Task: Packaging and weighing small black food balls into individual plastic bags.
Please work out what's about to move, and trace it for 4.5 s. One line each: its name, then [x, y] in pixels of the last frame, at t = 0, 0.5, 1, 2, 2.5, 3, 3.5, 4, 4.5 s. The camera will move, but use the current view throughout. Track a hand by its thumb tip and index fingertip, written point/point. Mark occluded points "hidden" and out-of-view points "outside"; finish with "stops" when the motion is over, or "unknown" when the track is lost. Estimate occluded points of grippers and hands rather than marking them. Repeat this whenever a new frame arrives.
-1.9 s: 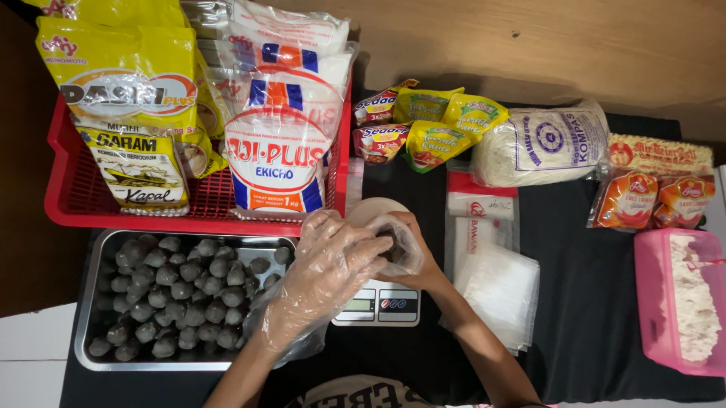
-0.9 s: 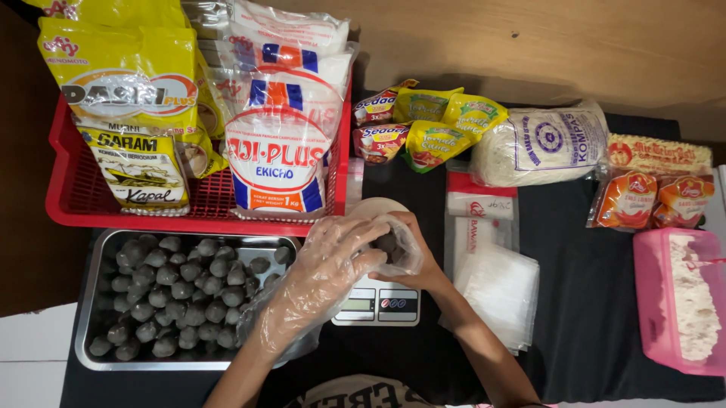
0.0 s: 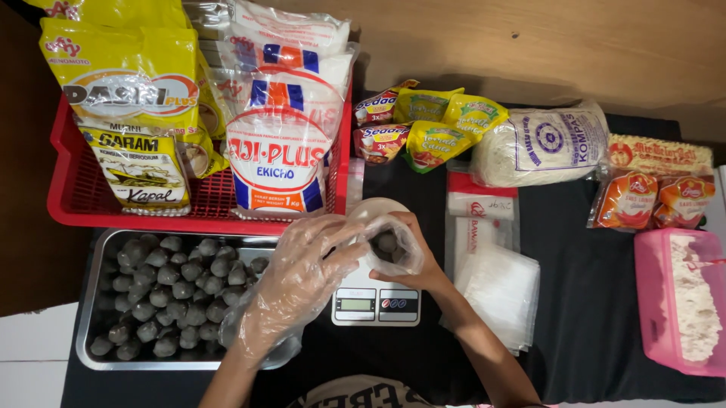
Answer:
left hand: [357, 263]/[373, 246] [335, 261]/[347, 241] [301, 262]/[304, 245] [270, 265]/[264, 249] [267, 266]/[258, 247] [268, 273]/[259, 255] [260, 287]/[266, 258] [264, 283]/[272, 264] [263, 280]/[273, 263]

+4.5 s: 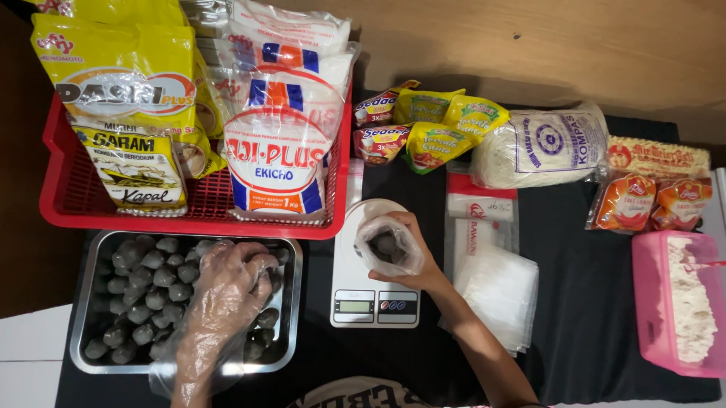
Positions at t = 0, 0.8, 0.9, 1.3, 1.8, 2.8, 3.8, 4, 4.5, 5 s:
small black food ball: hidden hidden [270, 269] [270, 267] [268, 256] [283, 243] [341, 237] [350, 238] [375, 245] [383, 245]
left hand: [261, 279]/[272, 262] [263, 277]/[272, 259] [262, 279]/[271, 258] [266, 272]/[273, 250] [270, 266]/[267, 241] [291, 252]/[286, 233] [346, 245]/[344, 219] [356, 249]/[355, 221] [378, 258]/[379, 231] [384, 256]/[385, 229]

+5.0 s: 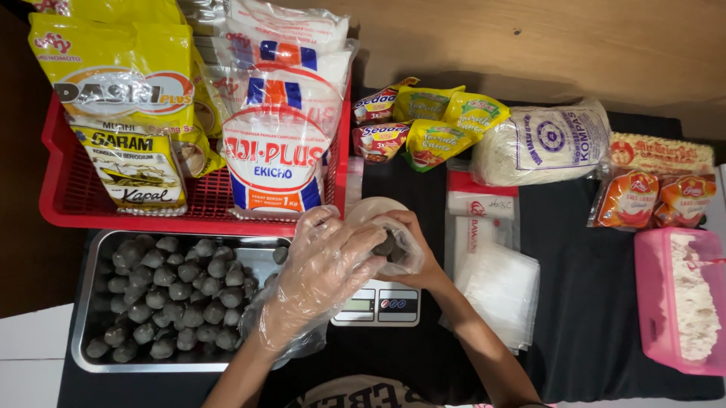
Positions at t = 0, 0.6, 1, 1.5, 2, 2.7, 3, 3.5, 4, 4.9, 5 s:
clear plastic bag: [397, 246] [396, 246] [397, 245] [395, 244] [388, 245] [386, 251] [385, 253] [384, 253] [386, 251] [391, 253] [392, 253]
left hand: [384, 256]/[385, 228] [391, 273]/[387, 243] [370, 253]/[368, 253] [365, 257]/[373, 258] [365, 247]/[362, 214] [358, 241]/[360, 222] [351, 241]/[358, 234] [366, 243]/[363, 229] [376, 252]/[358, 232] [363, 256]/[366, 257] [364, 257]/[369, 256]
right hand: [371, 275]/[385, 218] [373, 279]/[383, 221] [371, 284]/[378, 220] [382, 283]/[395, 208] [382, 283]/[397, 210] [385, 291]/[396, 227] [425, 245]/[400, 230] [410, 262]/[407, 237] [417, 259]/[422, 244] [432, 258]/[422, 244] [434, 258]/[421, 242]

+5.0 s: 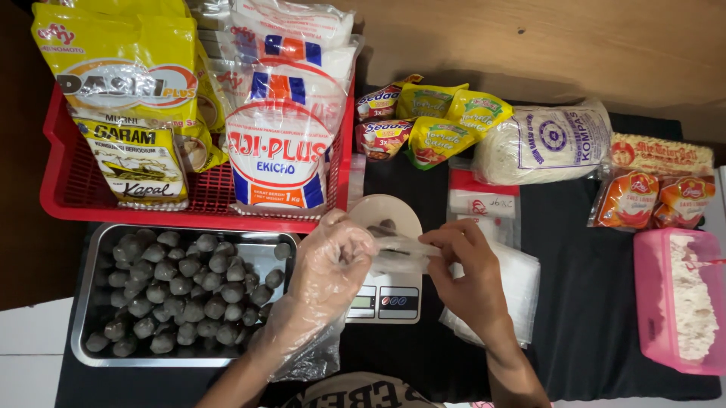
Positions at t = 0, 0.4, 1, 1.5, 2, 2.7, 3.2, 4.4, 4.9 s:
left hand: [365, 253]/[371, 252] [371, 244]/[360, 227] [351, 255]/[361, 239] [354, 261]/[360, 239] [365, 260]/[376, 249] [373, 261]/[356, 252] [365, 265]/[366, 255] [358, 261]/[369, 240] [363, 259]/[372, 247]
right hand: [435, 255]/[422, 239] [427, 250]/[422, 233] [434, 267]/[424, 255] [429, 275]/[426, 249] [424, 277]/[426, 257] [426, 266]/[440, 258] [437, 267]/[449, 254] [440, 260]/[439, 243] [449, 260]/[443, 241]

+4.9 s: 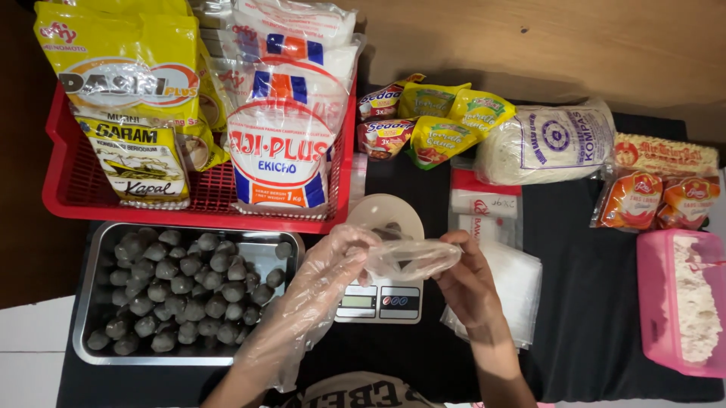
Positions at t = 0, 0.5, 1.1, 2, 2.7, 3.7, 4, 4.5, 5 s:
clear plastic bag: [406, 254] [408, 254] [417, 254] [418, 259] [430, 265] [431, 265] [434, 261] [422, 241] [420, 247]
left hand: [364, 259]/[374, 247] [367, 263]/[373, 243] [380, 268]/[376, 252] [386, 281]/[378, 268] [398, 275]/[398, 253] [400, 277]/[400, 242] [412, 282]/[421, 236] [392, 243]/[399, 228] [391, 252]/[374, 240]
right hand: [451, 260]/[445, 241] [460, 263]/[454, 244] [487, 261]/[475, 232] [472, 285]/[476, 270] [464, 264]/[452, 259] [456, 274]/[469, 269] [468, 257]/[463, 253] [494, 253]/[473, 241] [488, 270]/[481, 250]

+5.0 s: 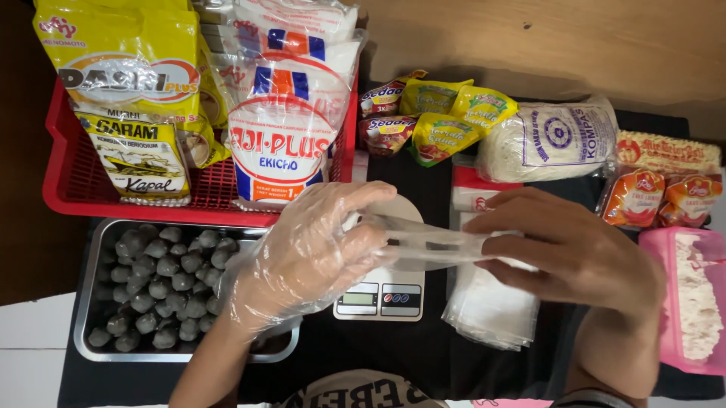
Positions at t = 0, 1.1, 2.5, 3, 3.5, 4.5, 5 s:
clear plastic bag: [420, 244] [426, 244] [431, 252] [433, 250] [426, 250] [433, 249] [434, 250]
left hand: [391, 249]/[374, 236] [383, 256]/[389, 249] [390, 273]/[380, 267] [374, 294]/[379, 272] [373, 269]/[366, 265] [384, 272]/[388, 263] [382, 270]/[380, 262]
right hand: [488, 267]/[481, 247] [484, 266]/[478, 253] [475, 279]/[481, 262] [491, 266]/[499, 251] [500, 279]/[495, 272] [505, 279]/[514, 261] [514, 272]/[516, 258]

